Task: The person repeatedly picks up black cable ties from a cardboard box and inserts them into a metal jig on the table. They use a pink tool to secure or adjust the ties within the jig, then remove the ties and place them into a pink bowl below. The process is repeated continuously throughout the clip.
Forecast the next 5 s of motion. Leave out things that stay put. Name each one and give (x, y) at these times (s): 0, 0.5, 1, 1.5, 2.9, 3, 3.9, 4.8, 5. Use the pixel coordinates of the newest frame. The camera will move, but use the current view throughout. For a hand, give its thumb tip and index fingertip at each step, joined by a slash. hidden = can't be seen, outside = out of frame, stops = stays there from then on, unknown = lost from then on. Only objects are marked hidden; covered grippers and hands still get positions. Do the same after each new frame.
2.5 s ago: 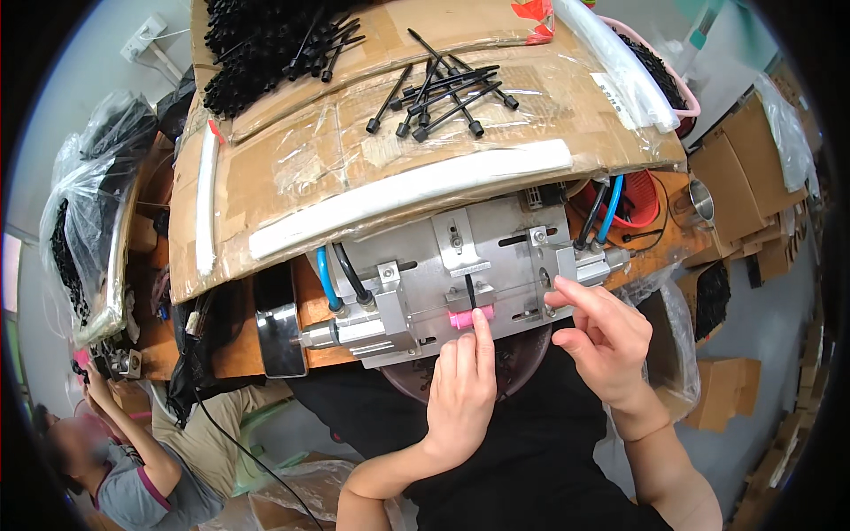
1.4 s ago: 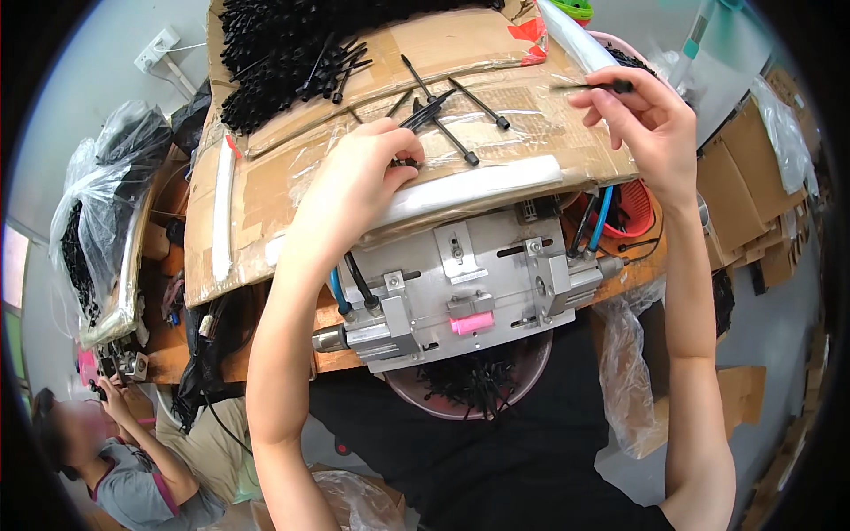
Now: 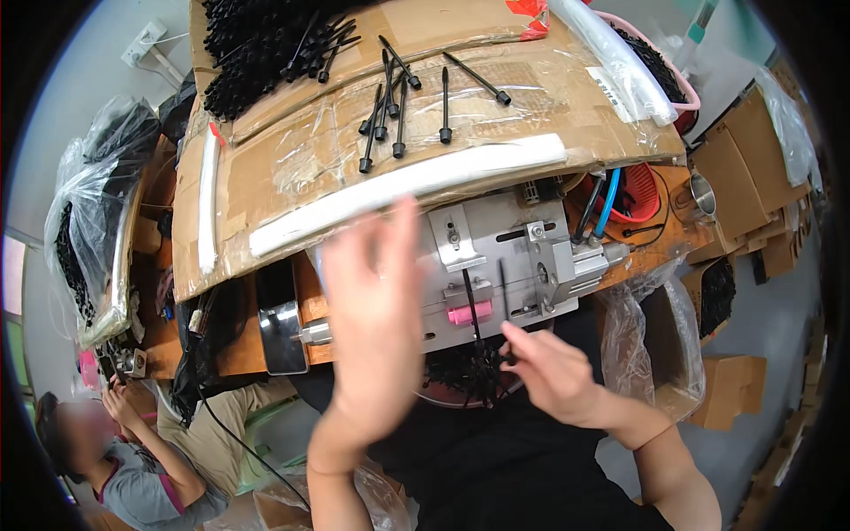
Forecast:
black cable tie: (506, 309) (470, 303) hidden hidden hidden hidden hidden hidden hidden
black cable tie: (372, 130) (368, 198) (468, 298) hidden hidden hidden hidden hidden hidden
black cable tie: (445, 106) (445, 106) (472, 68) (468, 312) hidden hidden hidden hidden hidden
black cable tie: (477, 78) (477, 78) (477, 78) (477, 78) (465, 310) (469, 308) hidden hidden hidden
black cable tie: (401, 117) (401, 117) (401, 117) (401, 117) (387, 120) (389, 131) hidden hidden hidden
black cable tie: hidden hidden hidden hidden (375, 92) (375, 92) hidden (465, 294) (470, 334)
black cable tie: (400, 62) (400, 62) (400, 62) (400, 62) (400, 62) (400, 62) (400, 62) (618, 156) (516, 334)
left hand: (413, 269)/(406, 201) (387, 287)/(391, 228) (481, 360)/(472, 303) (366, 155)/(368, 136) (403, 164)/(400, 150) (397, 185)/(399, 165) (401, 171)/(402, 133) (465, 365)/(467, 305) (431, 318)/(445, 250)
right hand: (508, 364)/(505, 324) (492, 347)/(469, 306) (491, 115)/(468, 75) (481, 358)/(473, 325) (474, 358)/(467, 314) (476, 359)/(471, 312) (468, 124)/(456, 101) (603, 234)/(613, 202) (517, 351)/(517, 309)

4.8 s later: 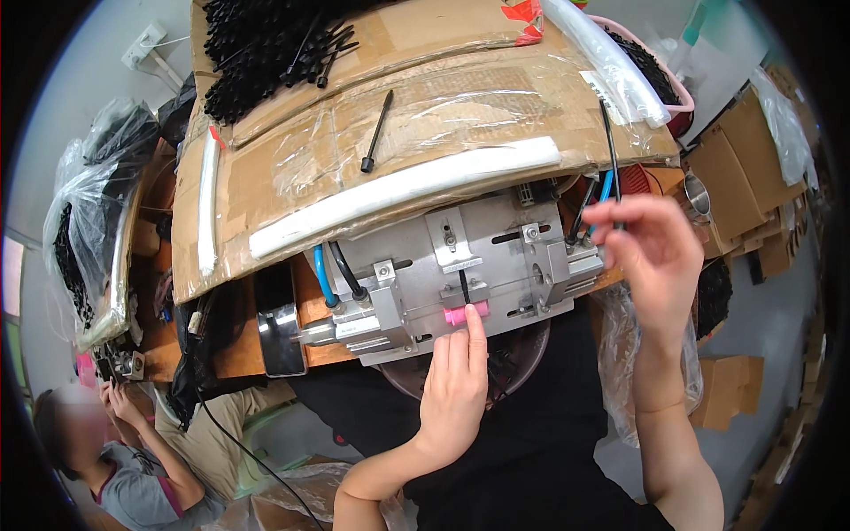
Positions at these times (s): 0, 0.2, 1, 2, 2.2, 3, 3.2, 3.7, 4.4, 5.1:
black cable tie: (466, 295) (471, 333) hidden hidden hidden hidden hidden hidden hidden hidden
black cable tie: (612, 159) (515, 331) hidden hidden hidden hidden hidden hidden hidden hidden
black cable tie: (377, 131) (377, 131) (465, 302) hidden hidden hidden hidden hidden hidden hidden
bunch of black cable ties: (259, 66) (259, 66) (259, 66) (285, 77) (283, 80) (403, 75) (381, 79) stops
black cable tie: hidden hidden hidden hidden hidden hidden hidden hidden (388, 204) (464, 296)
black cable tie: hidden hidden hidden hidden hidden hidden hidden hidden outside (625, 109)
left hand: (465, 365)/(468, 305) (432, 316)/(447, 250) (467, 372)/(467, 317) (257, 50)/(247, 82) (256, 58)/(241, 90) (359, 51)/(336, 63) (305, 50)/(294, 43) (381, 125)/(391, 99) (382, 279)/(383, 258) (470, 359)/(468, 306)
right hand: (599, 235)/(609, 204) (516, 350)/(516, 308) (513, 357)/(520, 308) (278, 34)/(309, 30) (284, 45)/(300, 34) (413, 28)/(407, 29) (455, 30)/(450, 20) (459, 100)/(444, 83) outside (687, 129)/(646, 107)

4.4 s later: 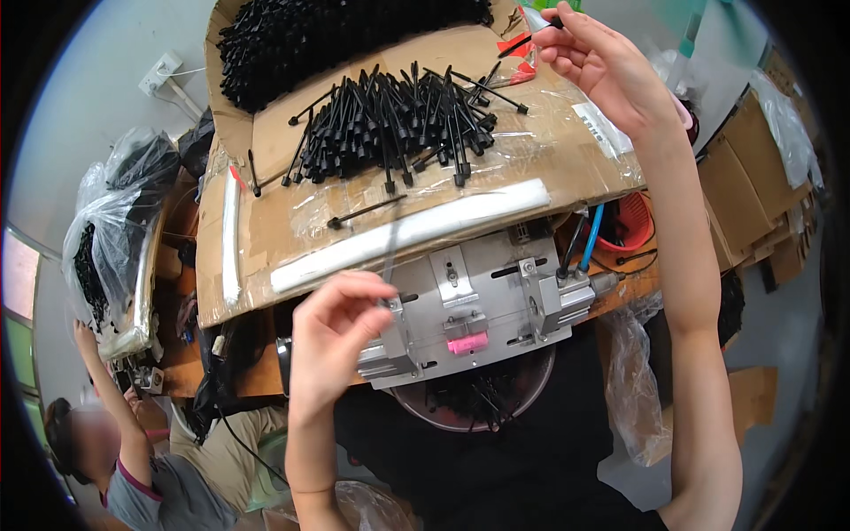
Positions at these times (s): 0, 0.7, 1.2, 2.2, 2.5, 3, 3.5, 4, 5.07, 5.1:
black cable tie: (393, 246) (468, 326) (466, 329) hidden hidden hidden hidden hidden hidden hidden
black cable tie: (529, 36) (607, 149) (531, 334) hidden hidden hidden hidden hidden hidden hidden
black cable tie: (367, 211) (367, 211) (367, 211) (468, 330) (451, 329) hidden hidden hidden hidden hidden
black cable tie: hidden hidden (453, 149) (454, 146) (509, 207) (471, 338) hidden hidden hidden hidden
black cable tie: (385, 159) (385, 159) (385, 159) (385, 159) (385, 159) (377, 174) (474, 330) (477, 371) hidden hidden
black cable tie: hidden hidden hidden hidden hidden hidden (438, 145) (487, 340) hidden hidden
black cable tie: hidden hidden hidden hidden hidden hidden hidden (533, 151) (564, 125) (574, 124)
left hand: (389, 313)/(389, 295) (474, 384)/(471, 336) (470, 384)/(477, 336) (475, 388)/(472, 340) (463, 381)/(459, 333) (387, 223)/(383, 200) (486, 383)/(478, 341) (424, 206)/(416, 164) (483, 385)/(474, 338) (484, 383)/(476, 335)
right hand: (565, 11)/(542, 18) (668, 163)/(628, 144) (524, 365)/(528, 320) (456, 162)/(449, 154) (517, 311)/(504, 269) (476, 389)/(470, 349) (464, 145)/(452, 135) (494, 390)/(490, 354) (564, 154)/(556, 124) (577, 163)/(570, 129)

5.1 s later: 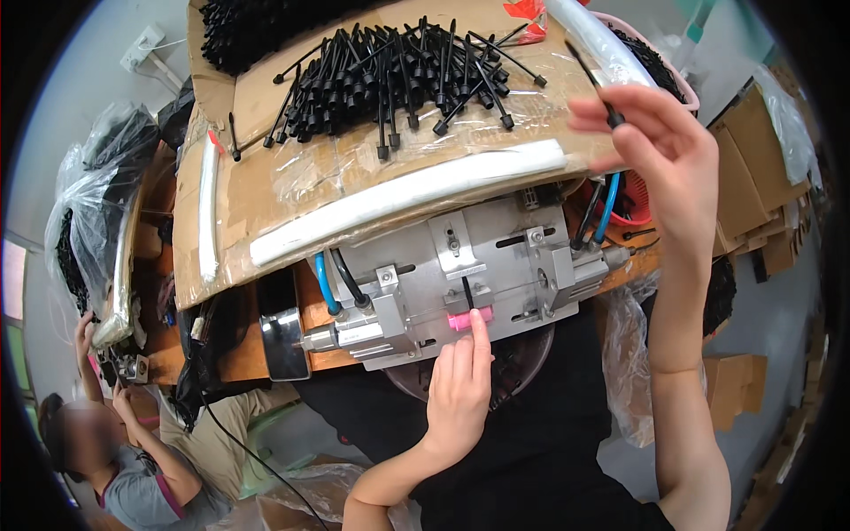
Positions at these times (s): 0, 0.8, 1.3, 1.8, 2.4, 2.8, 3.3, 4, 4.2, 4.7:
black cable tie: (595, 84) (474, 313) hidden hidden hidden hidden hidden hidden hidden hidden
black cable tie: (392, 109) (365, 139) (471, 312) (480, 316) hidden hidden hidden hidden hidden hidden
black cable tie: (493, 96) (493, 96) (493, 87) (505, 313) hidden hidden hidden hidden hidden hidden
black cable tie: (381, 122) (381, 122) (381, 122) (381, 122) (449, 309) (470, 301) hidden hidden hidden hidden
black cable tie: (461, 106) (461, 106) (461, 106) (461, 106) (461, 106) (513, 126) (470, 315) hidden hidden hidden
black cable tie: hidden hidden (416, 96) (416, 96) (416, 96) (416, 96) (400, 92) (469, 302) hidden hidden
left hand: (484, 361)/(477, 309) (376, 190)/(372, 138) (487, 366)/(478, 324) (418, 236)/(424, 182) (477, 367)/(457, 319) (488, 360)/(479, 305) (404, 137)/(412, 103) (479, 366)/(479, 312) (478, 325)/(479, 247) (370, 177)/(374, 156)
right hand: (598, 124)/(590, 89) (483, 368)/(474, 323) (501, 104)/(498, 83) (500, 367)/(506, 318) (488, 181)/(474, 151) (514, 151)/(496, 112) (480, 362)/(472, 322) (524, 350)/(541, 295) (544, 299)/(554, 245) (473, 107)/(460, 90)

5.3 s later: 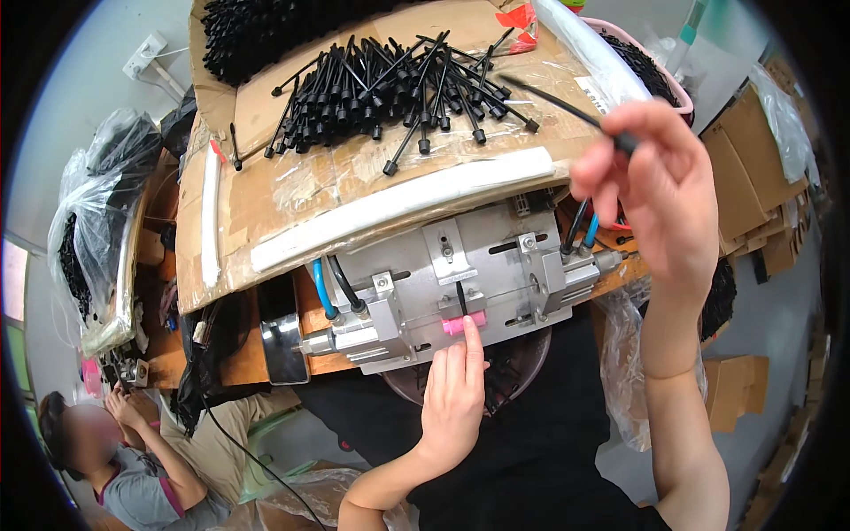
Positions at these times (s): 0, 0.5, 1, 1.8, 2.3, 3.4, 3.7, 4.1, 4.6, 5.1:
black cable tie: (568, 110) (470, 324) (458, 329) hidden hidden hidden hidden hidden hidden hidden
black cable tie: hidden hidden (367, 186) (462, 318) (456, 312) hidden hidden hidden hidden hidden
black cable tie: hidden hidden hidden (617, 95) (538, 302) (464, 323) hidden hidden hidden hidden
black cable tie: hidden hidden hidden hidden hidden (368, 216) (458, 316) (462, 309) (467, 321) hidden
black cable tie: hidden hidden hidden hidden hidden hidden (415, 130) (447, 211) (483, 317) (465, 316)
left hand: (478, 364)/(468, 318) (412, 130)/(412, 116) (346, 240)/(345, 220) (463, 384)/(467, 335) (457, 375)/(459, 322) (365, 289)/(363, 225) (472, 380)/(466, 334) (463, 369)/(465, 323) (422, 284)/(430, 243) (369, 183)/(378, 164)
right hand: (640, 155)/(593, 114) (480, 371)/(471, 329) (523, 212)/(534, 185) (661, 152)/(633, 118) (543, 328)/(544, 293) (457, 126)/(452, 124) (431, 129)/(428, 119) (486, 2)/outside (495, 370)/(489, 330) (475, 370)/(467, 329)

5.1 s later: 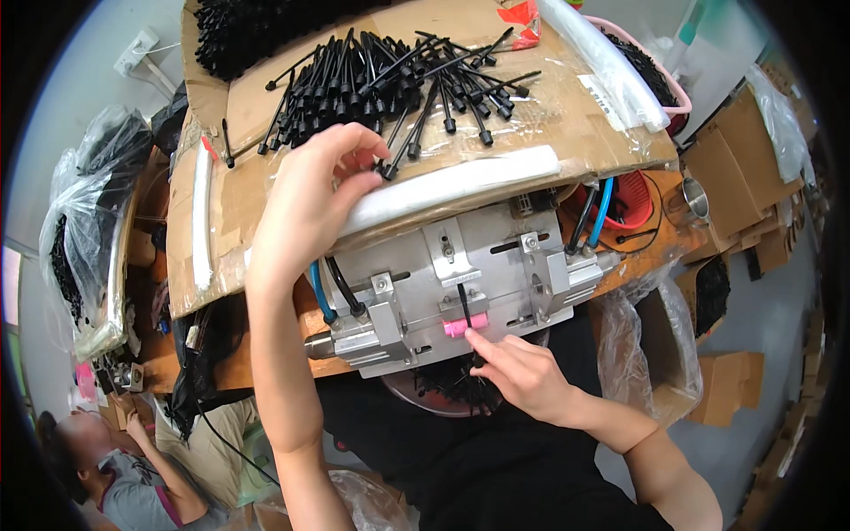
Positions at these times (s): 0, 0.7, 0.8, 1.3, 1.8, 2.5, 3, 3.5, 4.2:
black cable tie: (394, 137) (465, 312) (465, 308) hidden hidden hidden hidden hidden hidden
black cable tie: hidden (500, 38) (541, 39) (471, 327) (468, 338) hidden hidden hidden hidden
black cable tie: hidden (394, 140) (394, 140) (388, 142) (437, 309) (474, 360) hidden hidden hidden
black cable tie: hidden hidden hidden hidden hidden hidden (386, 162) (294, 184) (458, 308)
black cable tie: hidden hidden hidden hidden hidden hidden (540, 63) (591, 41) (559, 300)
left hand: (370, 178)/(380, 158) (466, 382)/(470, 327) (465, 377)/(469, 321) (378, 178)/(379, 155) (446, 374)/(444, 323) (436, 160)/(446, 131) (343, 202)/(355, 177) (331, 278)/(303, 213) (471, 367)/(465, 314)
right hand: (477, 371)/(470, 329) (514, 48)/(505, 38) (563, 54)/(546, 34) (487, 372)/(478, 339) (508, 349)/(516, 305) (536, 124)/(550, 114) (569, 44)/(571, 32) (602, 65)/(586, 56) (547, 318)/(558, 282)

